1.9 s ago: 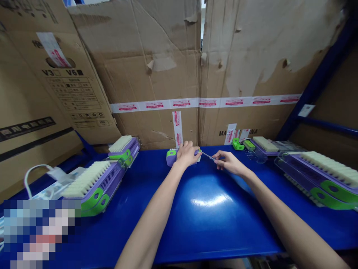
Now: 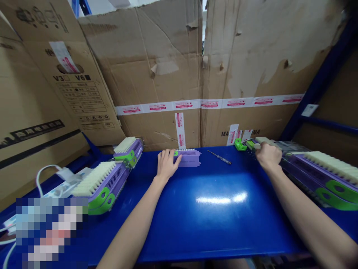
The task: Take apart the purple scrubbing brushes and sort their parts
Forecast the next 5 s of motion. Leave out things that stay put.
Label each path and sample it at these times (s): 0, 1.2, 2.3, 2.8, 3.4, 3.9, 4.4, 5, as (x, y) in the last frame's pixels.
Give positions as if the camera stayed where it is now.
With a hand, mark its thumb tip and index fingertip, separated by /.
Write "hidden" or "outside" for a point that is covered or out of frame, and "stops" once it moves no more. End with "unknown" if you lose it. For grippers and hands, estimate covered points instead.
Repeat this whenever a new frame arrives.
purple scrubbing brush: (187, 158) (187, 158) (187, 158) (188, 158) (192, 157) (196, 162) (196, 163) (199, 160)
small white roller: (257, 146) hidden hidden hidden (261, 155) stops
green U-shaped end cap: (175, 153) (176, 153) (176, 153) (176, 152) (183, 159) (186, 168) (181, 164) (177, 161)
left hand: (180, 156)/(176, 151) (180, 156)/(176, 151) (180, 156)/(175, 151) (180, 156)/(176, 151) (185, 162)/(184, 155) (190, 171)/(186, 151) (191, 174)/(188, 155) (181, 166)/(182, 158)
right hand: (258, 149)/(260, 148) (257, 151)/(260, 148) (255, 154)/(257, 153) (255, 152)/(255, 150) (201, 156)/(205, 141) (203, 170)/(200, 149) (203, 170)/(199, 150) (205, 167)/(204, 148)

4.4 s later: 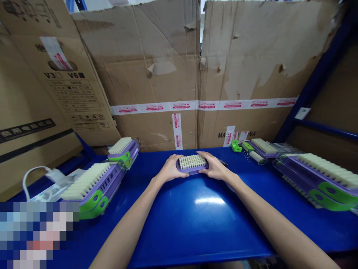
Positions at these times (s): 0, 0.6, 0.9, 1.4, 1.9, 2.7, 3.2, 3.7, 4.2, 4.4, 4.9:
purple scrubbing brush: (192, 164) (196, 161) (196, 160) (196, 159) (200, 154) (197, 158) stops
small green plastic clip: hidden hidden hidden hidden (175, 145) (206, 154) (206, 154) (209, 149) (246, 144) (252, 148) hidden
metal wire frame: hidden hidden hidden hidden (165, 147) (193, 157) (194, 157) (187, 152) (185, 148) stops
left hand: (187, 176)/(185, 156) (177, 168)/(179, 159) (183, 168)/(181, 163) (187, 167)/(187, 163) (162, 150)/(159, 150) (185, 160)/(181, 156) (185, 157)/(183, 158) (181, 151)/(182, 160) (178, 151)/(178, 157) stops
right hand: (200, 171)/(196, 151) (202, 169)/(201, 149) (201, 167)/(202, 148) (201, 166)/(202, 147) (205, 160)/(209, 144) (205, 149)/(203, 147) (205, 153)/(202, 146) (208, 151)/(207, 141) (244, 146)/(245, 143) (252, 150)/(252, 148) (253, 153)/(254, 155)

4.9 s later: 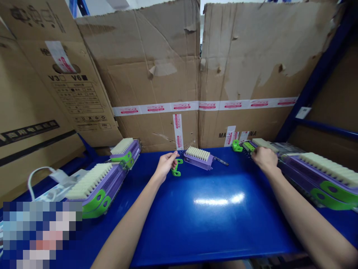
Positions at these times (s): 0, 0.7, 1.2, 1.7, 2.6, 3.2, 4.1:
metal wire frame: (186, 148) (186, 148) (186, 148) (186, 149) (195, 155) (200, 160) (196, 161)
left hand: (179, 151)/(180, 157) (180, 151)/(180, 157) (180, 152)/(180, 157) (180, 152)/(180, 157) (187, 159)/(184, 154) (198, 168)/(196, 166) (188, 160)/(188, 158)
right hand: (254, 153)/(255, 154) (255, 155)/(255, 155) (255, 155)/(255, 155) (255, 156)/(256, 156) (208, 157)/(206, 147) (208, 152)/(211, 145) (205, 167)/(202, 160)

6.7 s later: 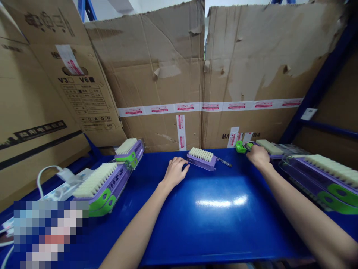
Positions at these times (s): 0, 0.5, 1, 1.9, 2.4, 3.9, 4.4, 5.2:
green U-shaped end cap: hidden hidden hidden hidden hidden hidden (183, 166) (190, 163)
left hand: (189, 165)/(188, 165) (188, 165)/(189, 165) (188, 165)/(189, 165) (188, 166)/(189, 165) (188, 165)/(188, 165) (188, 165)/(188, 164) (190, 171)/(184, 158) (195, 169)/(190, 153)

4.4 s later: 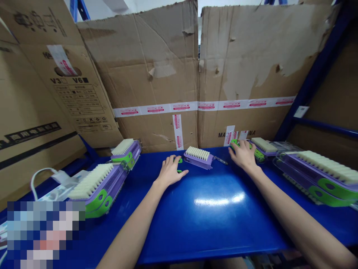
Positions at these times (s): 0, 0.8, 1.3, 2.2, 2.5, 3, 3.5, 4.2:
purple scrubbing brush: (199, 158) (199, 158) (199, 158) (199, 158) (199, 158) (199, 158) (198, 158) (191, 157)
green U-shaped end cap: (180, 165) (186, 161) (213, 148) (242, 152) (241, 152) (241, 150) (244, 154) (244, 154)
left hand: (186, 170)/(181, 157) (192, 168)/(186, 152) (195, 170)/(186, 151) (192, 169)/(185, 154) (192, 169)/(186, 155) (192, 170)/(187, 157) (194, 170)/(187, 154) (190, 168)/(185, 153)
right hand: (230, 148)/(231, 144) (187, 167)/(187, 154) (211, 154)/(213, 144) (244, 158)/(247, 158) (244, 157)/(246, 156) (240, 153)/(244, 153) (210, 154)/(209, 149) (206, 160)/(203, 156)

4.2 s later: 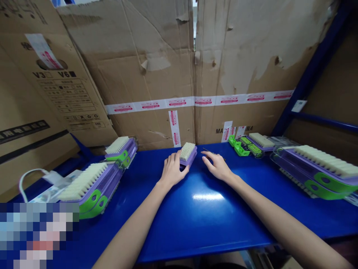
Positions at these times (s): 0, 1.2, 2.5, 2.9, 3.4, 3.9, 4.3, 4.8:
left hand: (187, 165)/(182, 150) (184, 164)/(181, 157) (184, 164)/(185, 150) (183, 163)/(184, 153) (183, 164)/(184, 153) (184, 164)/(187, 154) stops
right hand: (203, 157)/(200, 153) (193, 170)/(196, 149) (199, 168)/(196, 148) (199, 163)/(194, 151) (200, 163)/(193, 151) (198, 164)/(191, 153) stops

